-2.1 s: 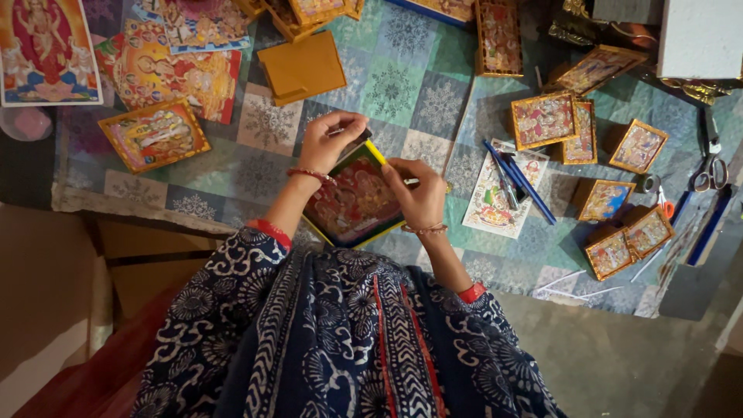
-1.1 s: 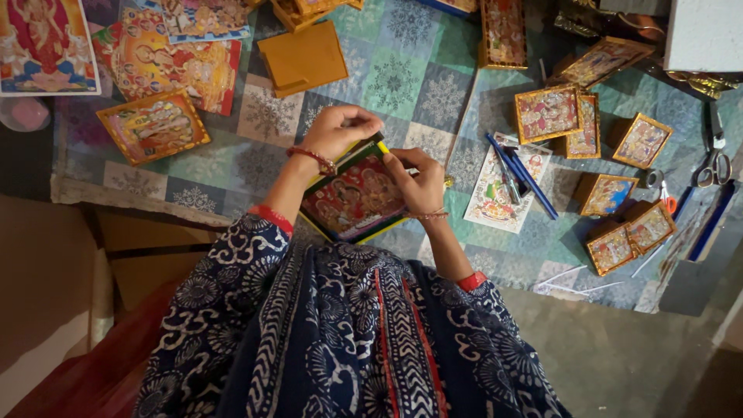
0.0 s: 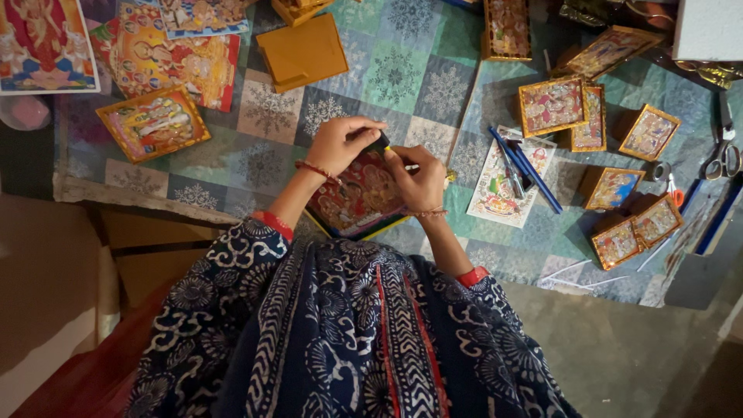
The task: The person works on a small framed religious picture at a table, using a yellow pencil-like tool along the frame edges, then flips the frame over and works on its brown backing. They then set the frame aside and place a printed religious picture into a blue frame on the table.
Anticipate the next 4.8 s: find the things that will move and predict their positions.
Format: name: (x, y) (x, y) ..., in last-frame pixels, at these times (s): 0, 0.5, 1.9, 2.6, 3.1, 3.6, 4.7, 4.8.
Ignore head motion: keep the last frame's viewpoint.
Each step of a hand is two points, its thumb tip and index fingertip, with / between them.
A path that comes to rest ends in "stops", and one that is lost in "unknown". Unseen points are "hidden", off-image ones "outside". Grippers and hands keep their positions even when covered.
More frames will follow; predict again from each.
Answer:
green and yellow framed religious picture: (358, 193) (371, 188) (378, 111) (353, 177) (348, 184) (345, 193) stops
left hand: (376, 133)/(381, 126) (388, 151)/(390, 134) (422, 157)/(439, 107) (396, 135)/(383, 130) (392, 144)/(379, 136) (381, 148)/(378, 142) (380, 147)/(382, 133) (380, 146)/(382, 132)
right hand: (390, 155)/(393, 149) (404, 162)/(409, 153) (445, 147)/(440, 139) (419, 132)/(409, 131) (409, 135)/(401, 135) (396, 156)/(392, 138) (394, 162)/(391, 144) (394, 160)/(391, 144)

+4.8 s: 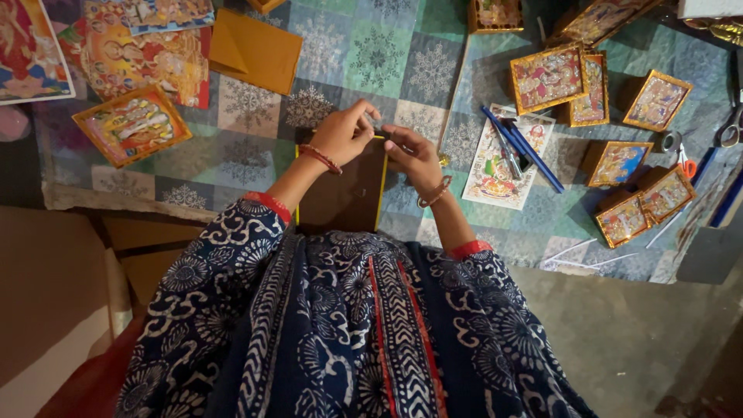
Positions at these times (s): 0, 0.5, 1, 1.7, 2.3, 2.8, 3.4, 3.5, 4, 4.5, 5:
green and yellow framed religious picture: (342, 186) (345, 185) (353, 174) (355, 180) (355, 180) (357, 181) stops
left hand: (374, 132)/(375, 118) (339, 140)/(326, 129) (348, 124)/(337, 115) (351, 134)/(340, 119) (351, 134)/(343, 117) (341, 129)/(340, 112) (354, 146)/(337, 113) (353, 145)/(335, 113) (355, 144)/(338, 116) (400, 148)/(390, 137) (398, 150)/(393, 128)
right hand: (389, 145)/(386, 129) (394, 149)/(391, 131) (409, 140)/(410, 124) (412, 151)/(405, 134) (408, 151)/(407, 133) (415, 151)/(411, 136) (410, 151)/(409, 137) (409, 150)/(407, 135) (413, 145)/(405, 134) (407, 155)/(404, 134) (409, 153)/(405, 137)

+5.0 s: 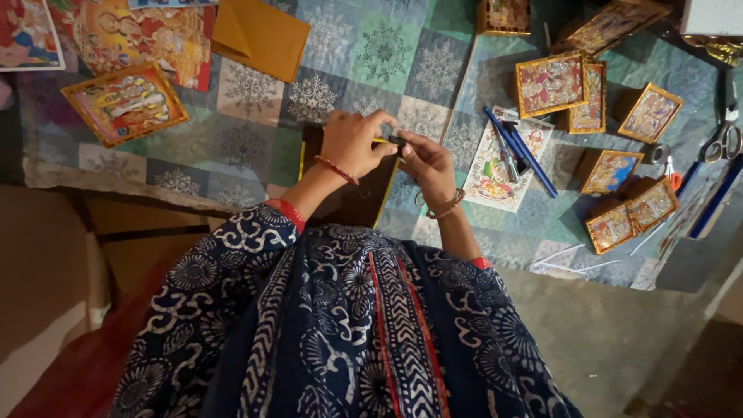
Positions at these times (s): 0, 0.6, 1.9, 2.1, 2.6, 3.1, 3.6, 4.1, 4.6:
green and yellow framed religious picture: (349, 181) (350, 181) (347, 186) (348, 186) (349, 185) (355, 179) (382, 167) (381, 175) (384, 181)
left hand: (396, 147)/(392, 125) (399, 151)/(392, 129) (394, 165)/(380, 155) (395, 166)/(383, 154) (395, 163)/(383, 154) (396, 149)/(384, 143) (388, 118)/(391, 92) (386, 127)/(391, 100) (391, 131)/(397, 109)
right hand: (406, 150)/(403, 135) (406, 151)/(401, 137) (404, 163)/(398, 150) (406, 162)/(400, 149) (410, 158)/(402, 147) (414, 139)/(407, 132) (405, 124)/(403, 113) (405, 127)/(406, 120) (411, 134)/(411, 127)

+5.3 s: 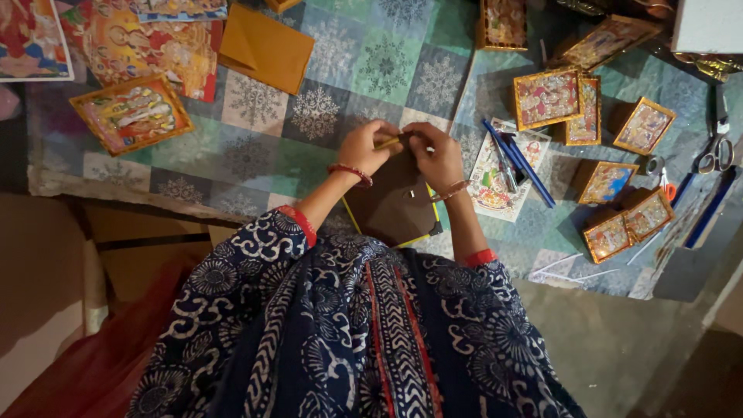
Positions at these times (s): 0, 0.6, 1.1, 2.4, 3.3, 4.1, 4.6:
left hand: (400, 148)/(394, 134) (407, 149)/(397, 139) (410, 147)/(400, 143) (421, 144)/(412, 141) (407, 140)/(411, 135) (406, 136)/(409, 131) (408, 152)/(413, 134)
right hand: (413, 141)/(408, 130) (412, 130)/(408, 133) (419, 138)/(413, 134) (434, 128)/(433, 123) (424, 146)/(435, 132) (419, 144)/(440, 136) (420, 145)/(444, 140)

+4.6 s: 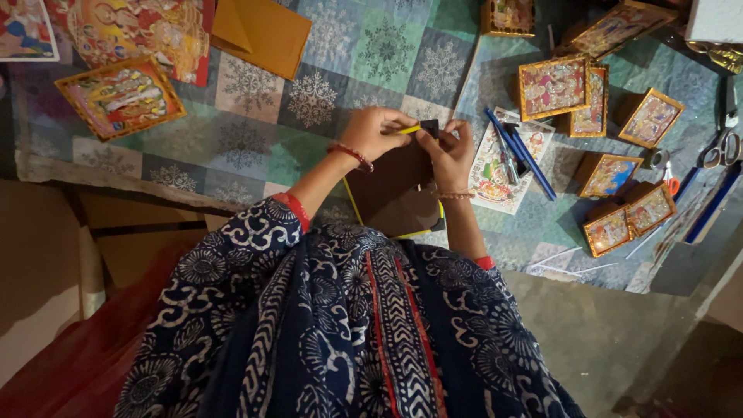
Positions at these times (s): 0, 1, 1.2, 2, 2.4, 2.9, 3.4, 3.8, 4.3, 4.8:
green and yellow framed religious picture: (391, 185) (393, 187) (394, 186) (392, 190) (392, 184) (410, 83) (392, 67) (390, 73) (396, 86) (397, 91)
left hand: (408, 141)/(413, 123) (418, 138)/(411, 127) (421, 137)/(408, 125) (410, 143)/(409, 127) (402, 140)/(409, 119) (307, 61)/(342, 62) (391, 108)/(376, 93) (337, 111)/(320, 61) (337, 120)/(326, 48) (356, 46)/(358, 10)
right hand: (421, 134)/(445, 130) (434, 129)/(434, 115) (427, 132)/(429, 118) (416, 154)/(423, 123) (409, 159)/(424, 112) (426, 147)/(421, 153) (445, 100)/(451, 82) (456, 87)/(464, 58) (444, 132)/(477, 77) (434, 155)/(440, 146)

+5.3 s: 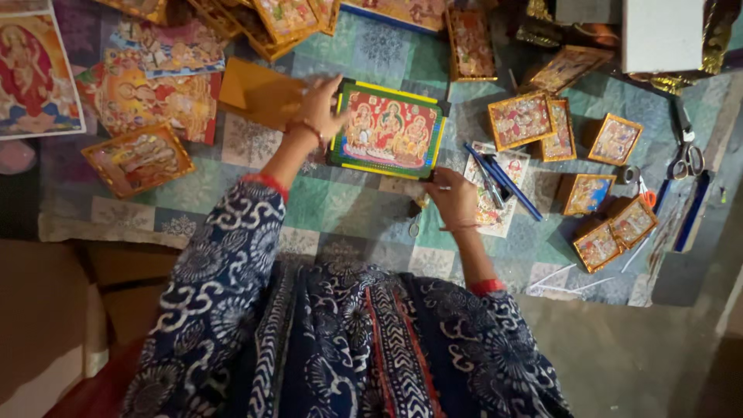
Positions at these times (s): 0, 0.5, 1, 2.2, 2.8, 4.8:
green and yellow framed religious picture: (388, 130) (388, 134) (389, 130) (365, 138) (222, 131) (228, 143)
left hand: (359, 109)/(344, 63) (347, 176)/(332, 124) (352, 171)/(328, 106) (321, 154)/(318, 141) (190, 166)/(182, 155) (566, 389)/(584, 373)
right hand: (426, 184)/(437, 169) (448, 109)/(446, 94) (443, 158)/(456, 133) (422, 168)/(417, 163) (382, 181)/(383, 163) (524, 102)/(531, 91)

